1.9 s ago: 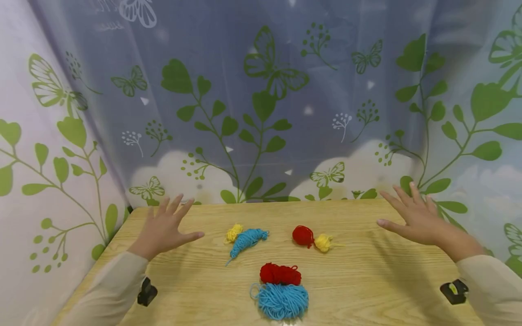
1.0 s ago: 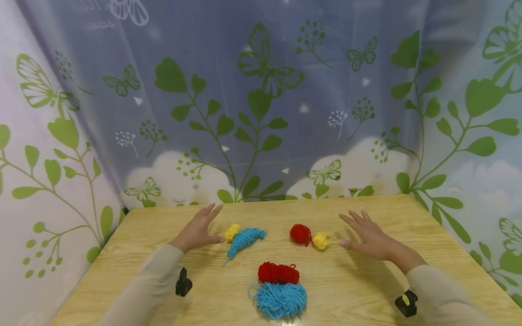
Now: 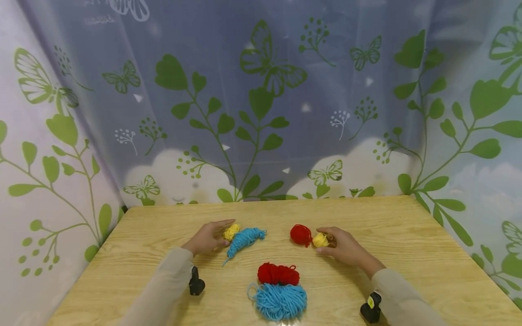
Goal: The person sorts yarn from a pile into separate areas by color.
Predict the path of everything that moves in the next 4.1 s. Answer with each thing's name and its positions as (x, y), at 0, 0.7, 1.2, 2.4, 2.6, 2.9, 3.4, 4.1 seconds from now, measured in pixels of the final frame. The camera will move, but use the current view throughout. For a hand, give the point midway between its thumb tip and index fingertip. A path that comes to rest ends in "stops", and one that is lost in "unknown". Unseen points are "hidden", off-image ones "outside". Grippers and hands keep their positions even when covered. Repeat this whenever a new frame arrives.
round yellow yarn ball: (320, 241) (320, 240) (320, 240) (382, 255) stops
loosely wound yellow yarn bundle: (232, 231) (232, 232) (231, 232) (231, 232) (231, 233) (230, 232) (227, 230) (269, 218)
left hand: (234, 227) (237, 229) (236, 229) (235, 229) (235, 230) (234, 230) (231, 225) (273, 216)
right hand: (313, 235) (314, 236) (314, 236) (373, 251) stops

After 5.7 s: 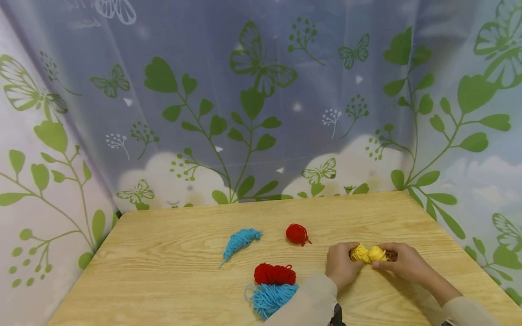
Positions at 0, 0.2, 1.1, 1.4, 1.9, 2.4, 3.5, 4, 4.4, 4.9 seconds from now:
left hand: (357, 247) (357, 247) (349, 240) (330, 226) (289, 212) (256, 220) (244, 234) stops
right hand: (368, 251) (368, 251) (368, 251) (368, 250) (369, 250) (369, 250) (368, 251) (368, 250) (366, 244) (326, 252)

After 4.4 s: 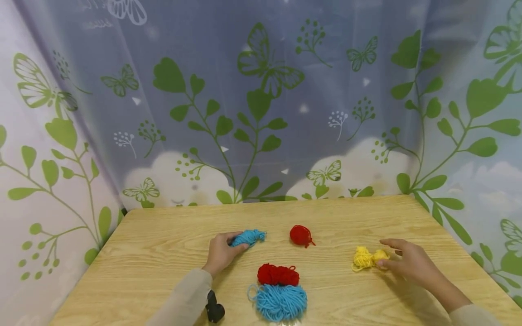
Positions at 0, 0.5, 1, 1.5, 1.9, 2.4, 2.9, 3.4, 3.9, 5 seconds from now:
small thin blue yarn skein: (246, 238) (246, 239) (246, 238) (246, 238) (246, 238) (246, 238) (235, 231) (208, 238) (201, 248) (201, 248)
large fluffy blue yarn skein: (281, 302) (281, 302) (281, 302) (277, 301) (275, 302) (274, 303) (276, 302) (278, 304) (275, 303) (261, 302)
right hand: (371, 247) (330, 254) (293, 290) (285, 299) (279, 297) (282, 298) (284, 299) (284, 299) (281, 299) (272, 290)

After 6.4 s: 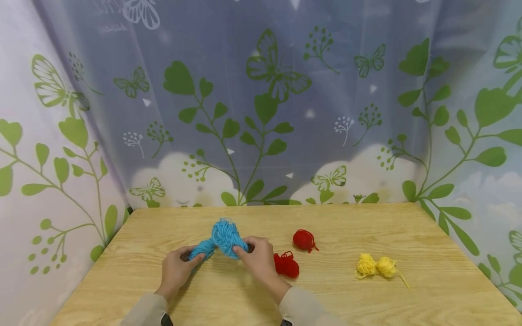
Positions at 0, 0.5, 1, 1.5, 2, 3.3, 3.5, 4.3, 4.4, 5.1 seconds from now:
large fluffy blue yarn skein: (228, 239) (224, 251) (218, 258) stops
right hand: (237, 242) (231, 252) (223, 257) (225, 256) (221, 258) (226, 252) (233, 242) (286, 222) (291, 223) (300, 233)

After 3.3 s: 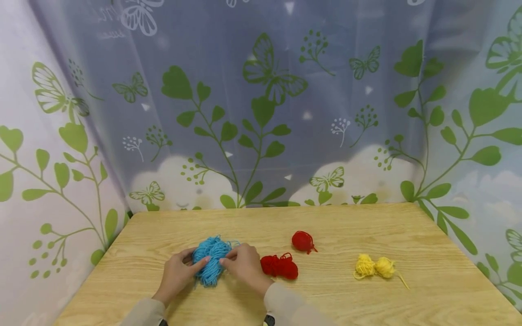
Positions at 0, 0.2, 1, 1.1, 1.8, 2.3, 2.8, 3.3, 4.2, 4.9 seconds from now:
oblong red yarn skein: (279, 266) (279, 266) (279, 266) (279, 266) (279, 266) (279, 266) (279, 266) (278, 265) (275, 260) (276, 238)
left hand: (207, 247) (207, 248) (207, 248) (207, 247) (207, 247) (212, 238) (257, 241) (277, 259) (271, 254) (272, 235)
right hand: (225, 254) (232, 245) (284, 224) (290, 225) (299, 235) stops

